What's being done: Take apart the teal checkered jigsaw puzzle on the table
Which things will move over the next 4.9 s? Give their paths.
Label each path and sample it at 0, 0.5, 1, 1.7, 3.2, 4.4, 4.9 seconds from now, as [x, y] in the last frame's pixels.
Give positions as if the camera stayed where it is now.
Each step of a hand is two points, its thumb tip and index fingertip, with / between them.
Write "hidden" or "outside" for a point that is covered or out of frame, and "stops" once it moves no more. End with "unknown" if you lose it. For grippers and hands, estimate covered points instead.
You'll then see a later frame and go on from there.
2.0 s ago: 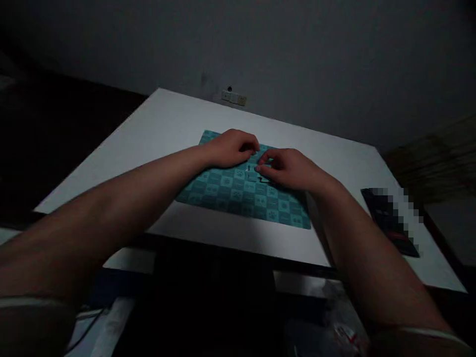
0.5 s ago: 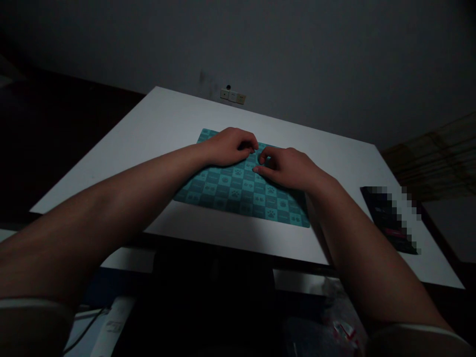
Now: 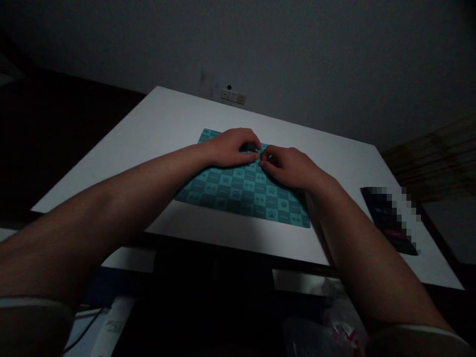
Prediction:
teal checkered jigsaw puzzle: [243, 183] [243, 183] [241, 178] [241, 179] [250, 179] stops
left hand: [255, 159]/[260, 152] [255, 160]/[260, 152] [236, 143]/[239, 136] [238, 143]/[241, 139] [222, 129]/[220, 130] [228, 143]/[225, 134] [231, 142]/[227, 133]
right hand: [263, 164]/[262, 162] [262, 164]/[260, 163] [263, 158]/[258, 161] [264, 155]/[262, 148] [271, 150]/[270, 145] [278, 147]/[279, 143] [277, 147]/[278, 140]

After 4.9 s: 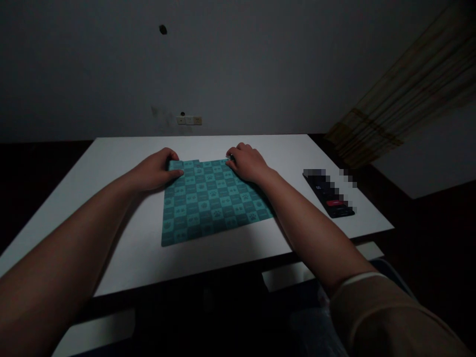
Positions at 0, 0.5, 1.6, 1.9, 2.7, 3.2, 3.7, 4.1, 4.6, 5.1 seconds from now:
teal checkered jigsaw puzzle: [212, 197] [211, 198] [213, 200] [212, 200] [227, 193] stops
bunch of teal puzzle pieces: [181, 167] [181, 166] [190, 168] [187, 162] [186, 173] [188, 171] [185, 170] [186, 168] [182, 173] [183, 182]
left hand: [183, 172]/[178, 164] [183, 172]/[184, 162] [195, 176]/[197, 160] [193, 167]/[193, 151] [191, 177]/[194, 168] [192, 179]/[196, 164] [192, 177]/[195, 163] [194, 174]/[197, 163] [192, 179]/[194, 169] [191, 194]/[193, 178]
right hand: [228, 162]/[228, 156] [228, 162]/[227, 155] [228, 163]/[227, 158] [228, 163]/[226, 159] [245, 151]/[244, 149] stops

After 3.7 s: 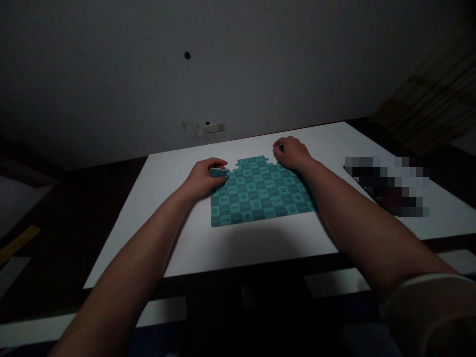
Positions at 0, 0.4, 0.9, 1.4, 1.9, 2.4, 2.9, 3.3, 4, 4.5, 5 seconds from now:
bunch of teal puzzle pieces: [219, 173] [219, 171] [216, 176] [218, 184] [227, 183] [225, 179] [219, 172] [219, 173] [218, 173] [213, 167] [220, 171]
left hand: [225, 178]/[226, 166] [226, 176]/[228, 166] [225, 180]/[226, 171] [226, 194]/[226, 180] [225, 187]/[228, 179] [234, 184]/[227, 181] [233, 175]/[227, 173] [232, 176]/[227, 175] [229, 180]/[226, 174] [226, 170]/[220, 166] [234, 177]/[230, 171]
right hand: [276, 150]/[275, 148] [276, 150]/[275, 148] [276, 149]/[274, 148] [275, 149]/[274, 149] [276, 150]/[274, 148] [276, 149]/[274, 148] [269, 135]/[260, 133] [235, 179]/[228, 176] [238, 178]/[236, 175] [240, 173]/[240, 171] [238, 171]/[241, 173]

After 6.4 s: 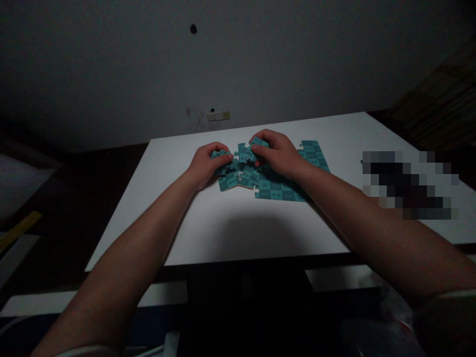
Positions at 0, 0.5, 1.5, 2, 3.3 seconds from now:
teal puzzle section: [251, 152] [250, 155] [248, 168] [246, 155] [239, 158]
left hand: [234, 158]/[228, 155] [234, 148]/[228, 150] [238, 154]/[231, 151] [239, 153]/[235, 149] [236, 158]/[228, 149]
right hand: [245, 145]/[251, 147] [242, 151]/[246, 149] [243, 169]/[255, 165] [243, 144]/[256, 147] [234, 141]/[231, 143]

